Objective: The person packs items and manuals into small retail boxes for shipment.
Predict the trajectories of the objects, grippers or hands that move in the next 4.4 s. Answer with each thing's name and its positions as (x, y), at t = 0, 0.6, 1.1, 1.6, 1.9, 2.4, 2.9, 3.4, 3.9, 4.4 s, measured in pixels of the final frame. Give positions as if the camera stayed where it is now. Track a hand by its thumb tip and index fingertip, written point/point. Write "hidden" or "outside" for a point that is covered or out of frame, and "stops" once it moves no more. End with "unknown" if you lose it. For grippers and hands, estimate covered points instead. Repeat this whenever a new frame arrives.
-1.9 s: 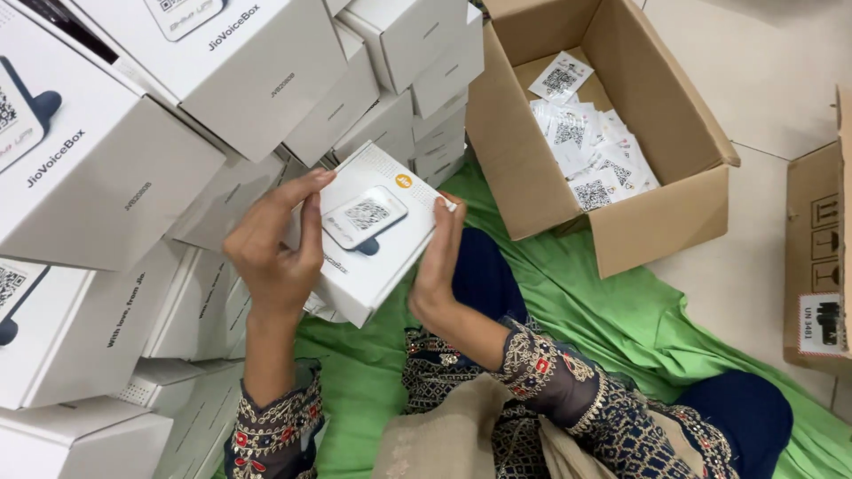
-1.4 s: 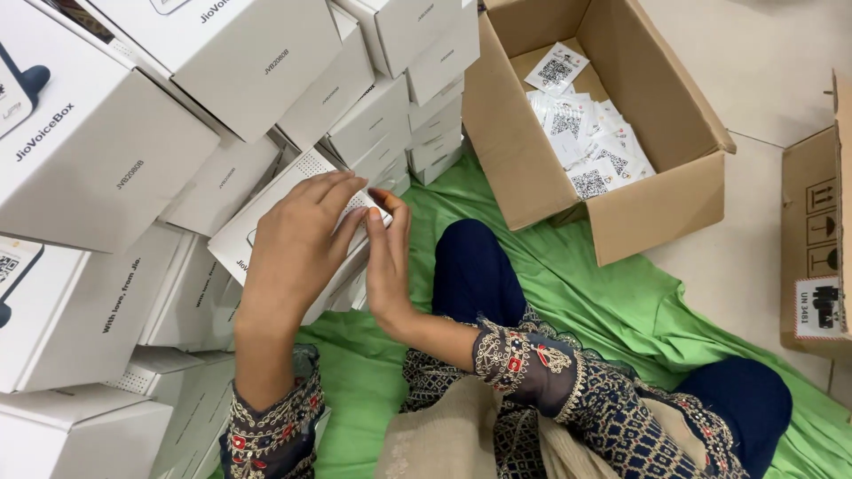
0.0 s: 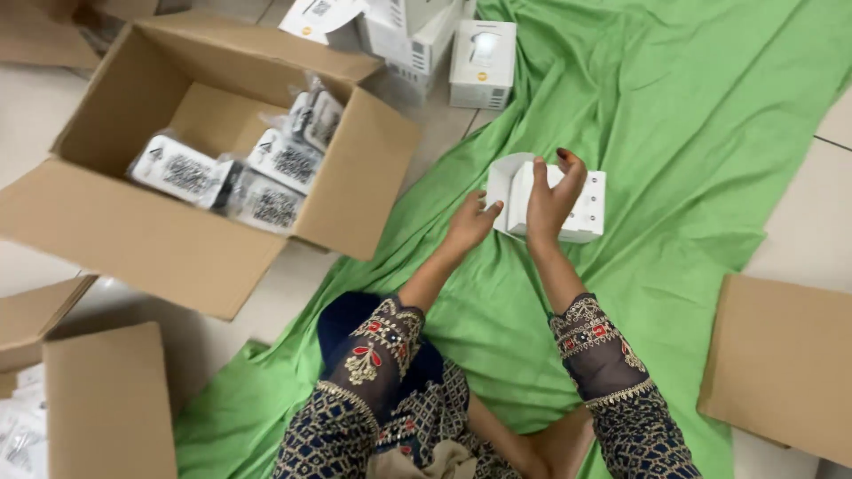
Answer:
white JioVoiceBox retail box: (556, 202) (484, 201) (175, 391) (200, 476) (221, 456) (249, 425) (243, 419) (216, 443) (233, 436) (233, 436)
plastic-wrapped QR speaker device: (226, 181) (226, 181) (226, 181) (226, 181) (226, 181) (226, 181) (226, 181) (226, 181) (219, 188) (173, 174)
left hand: (500, 202)/(484, 190) (438, 214)/(430, 207) (47, 466)/(54, 463) (122, 467)/(124, 468) (115, 445)/(116, 445) (26, 417)/outside (104, 443)/(81, 434) (62, 391)/(42, 377) (169, 229)/(154, 214) (157, 260)/(147, 248)
right hand: (542, 159)/(558, 149) (509, 198)/(525, 205) (262, 334)/(265, 322) (197, 431)/(207, 391) outside (305, 457)/(267, 451) (277, 475)/(243, 451) (117, 427)/(98, 409) (223, 205)/(186, 190) (197, 187)/(163, 162)

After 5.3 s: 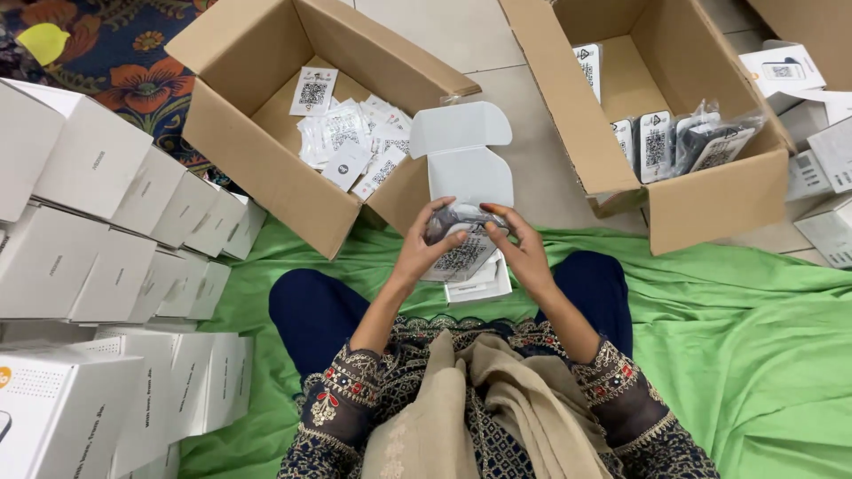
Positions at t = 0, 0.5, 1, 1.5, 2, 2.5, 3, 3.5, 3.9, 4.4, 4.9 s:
white JioVoiceBox retail box: (475, 266) (475, 266) (475, 266) (475, 266) (475, 266) (475, 266) (466, 263) (463, 261) (465, 254) (464, 240) (468, 241)
plastic-wrapped QR speaker device: (461, 242) (465, 232) (471, 226) (450, 238) (465, 263) (470, 253) (466, 268) (463, 265) (464, 259) (461, 244) (468, 245)
left hand: (461, 233)/(449, 200) (466, 243)/(452, 203) (468, 245)/(441, 202) (430, 220)/(434, 207) (450, 221)/(460, 220) (441, 237)/(441, 231) (443, 259)/(434, 249) (443, 258)/(435, 246) (446, 247)/(434, 233) (441, 226)/(431, 219) (356, 160)/(352, 151)
right hand: (489, 226)/(488, 203) (482, 243)/(488, 210) (496, 226)/(484, 225) (466, 244)/(502, 207) (466, 252)/(472, 224) (470, 233)/(478, 220) (457, 254)/(483, 233) (465, 308)/(454, 242) (456, 286)/(458, 236) (452, 247)/(459, 214) (362, 183)/(365, 178)

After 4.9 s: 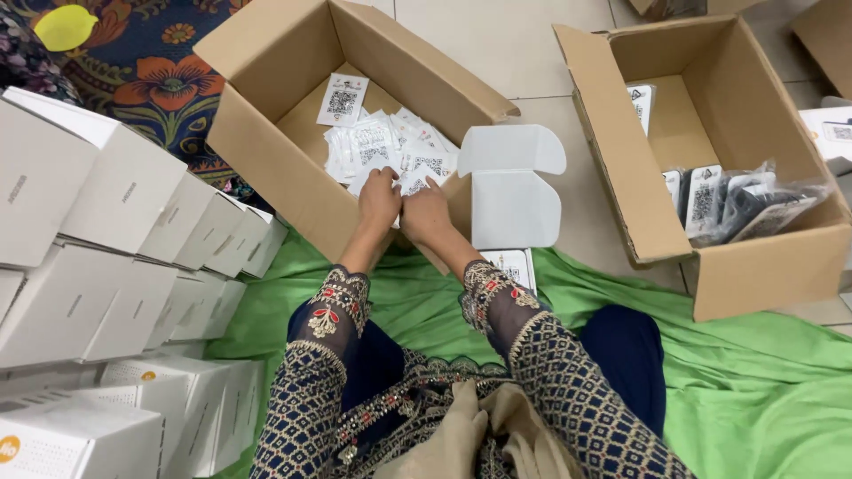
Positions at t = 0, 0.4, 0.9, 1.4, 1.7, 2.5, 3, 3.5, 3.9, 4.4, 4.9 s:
QR code card packet: (421, 178) (421, 178) (421, 178) (434, 161) (413, 124) (510, 252) (509, 260) (511, 262) (507, 264) stops
left hand: (397, 186)/(394, 177) (424, 194)/(422, 171) (415, 193)/(407, 166) (420, 176)/(410, 160) (390, 136)/(388, 129) (481, 242)/(480, 236) (476, 247)/(483, 245) (480, 252)/(482, 253) (476, 250)/(481, 252) (479, 255)/(486, 257) (472, 256)/(477, 257)
right hand: (402, 214)/(405, 207) (402, 223)/(412, 217) (412, 215)/(416, 216) (405, 214)/(412, 211) (393, 205)/(397, 192) (529, 250)/(530, 245) (521, 257)/(523, 251) (522, 259)/(522, 254) (524, 256)/(526, 254) (527, 267)/(524, 262) (524, 266)/(519, 263)

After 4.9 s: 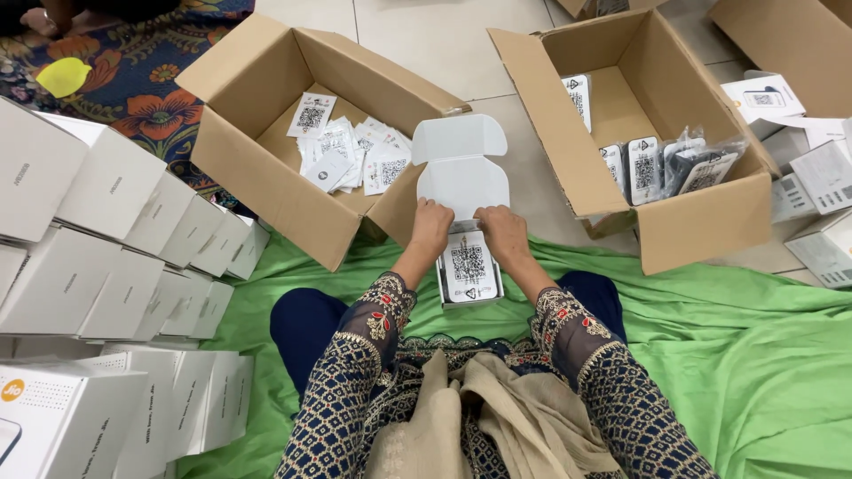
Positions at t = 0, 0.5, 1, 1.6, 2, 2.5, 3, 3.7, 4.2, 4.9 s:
white JioVoiceBox retail box: (467, 261) (467, 261) (468, 258) (466, 259) (469, 270) (471, 269) (471, 284) (470, 266) (475, 234) (475, 239)
left hand: (439, 226)/(444, 227) (449, 231)/(453, 233) (461, 219)/(462, 198) (408, 205)/(428, 215) (426, 218)/(438, 226) (442, 230)/(443, 229) (452, 263)/(432, 237) (438, 249)/(431, 250) (443, 202)/(444, 206) (452, 203)/(446, 225)
right hand: (484, 226)/(479, 223) (485, 225)/(482, 226) (480, 213)/(490, 206) (522, 196)/(500, 213) (504, 207)/(488, 225) (487, 225)/(485, 227) (478, 263)/(500, 242) (496, 241)/(495, 260) (512, 202)/(499, 212) (509, 203)/(507, 222)

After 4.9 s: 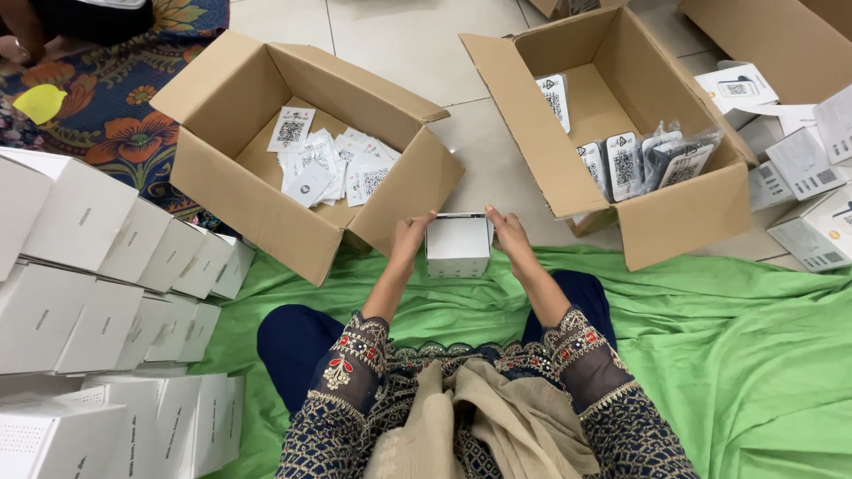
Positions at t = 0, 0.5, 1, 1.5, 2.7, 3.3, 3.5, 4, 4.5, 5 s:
white JioVoiceBox retail box: (458, 245) (457, 242) (468, 271) (335, 194) (255, 185) (247, 192) stops
white JioVoiceBox retail box: (804, 161) (804, 161) (804, 161) (804, 161) hidden hidden hidden hidden outside (827, 75)
cardboard carton of QR cards: (309, 157) (309, 157) (309, 157) (297, 138) (460, 78) stops
left hand: (432, 210)/(428, 232) (438, 247)/(418, 232) (446, 248)/(460, 262) (291, 197)/(316, 191) (252, 193)/(220, 203) (298, 209)/(288, 208) (311, 183)/(304, 179) (578, 100)/(576, 81) outside/(812, 23) (787, 72)/(765, 54)
right hand: (490, 206)/(490, 224) (478, 244)/(496, 217) (485, 282)/(487, 239) (362, 189)/(358, 177) (274, 178)/(297, 165) (298, 214)/(294, 180) (320, 186)/(318, 156) (593, 86)/(609, 62) outside (808, 130)/(822, 118)

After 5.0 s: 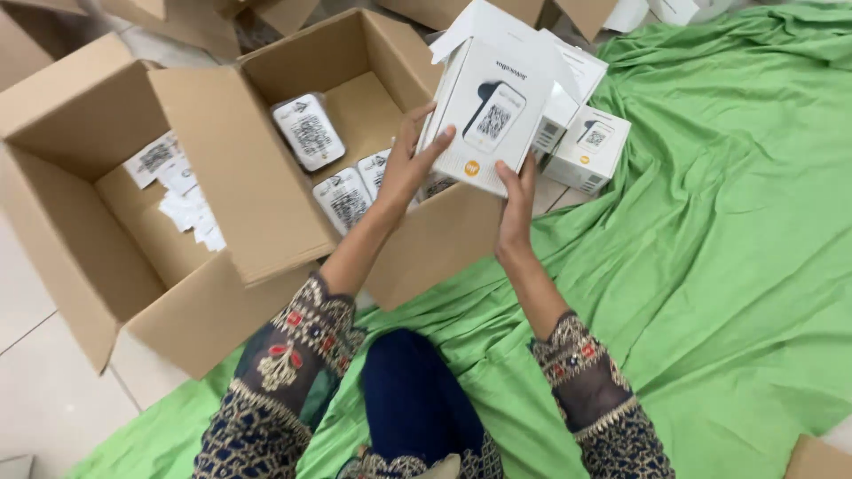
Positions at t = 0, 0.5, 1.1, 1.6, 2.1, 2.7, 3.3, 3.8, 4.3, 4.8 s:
white JioVoiceBox retail box: (490, 109) (233, 414) (223, 437) (238, 402) (227, 426) (252, 400) (269, 396) (265, 396) (254, 368) (254, 368)
left hand: (449, 131)/(432, 107) (199, 363)/(222, 364) (233, 360)/(253, 344) (250, 333)/(240, 319) (215, 427)/(176, 383) (195, 380)/(212, 362) (203, 356)/(240, 346) (209, 358)/(178, 370) (351, 191)/(344, 174) (355, 211)/(347, 187)
right hand: (502, 167)/(511, 143) (296, 423)/(298, 311) (300, 397)/(292, 399) (304, 374)/(292, 376) (168, 394)/(157, 388) (305, 392)/(265, 380) (293, 398)/(279, 372) (291, 382)/(275, 357) (356, 209)/(357, 189) (360, 229)/(358, 223)

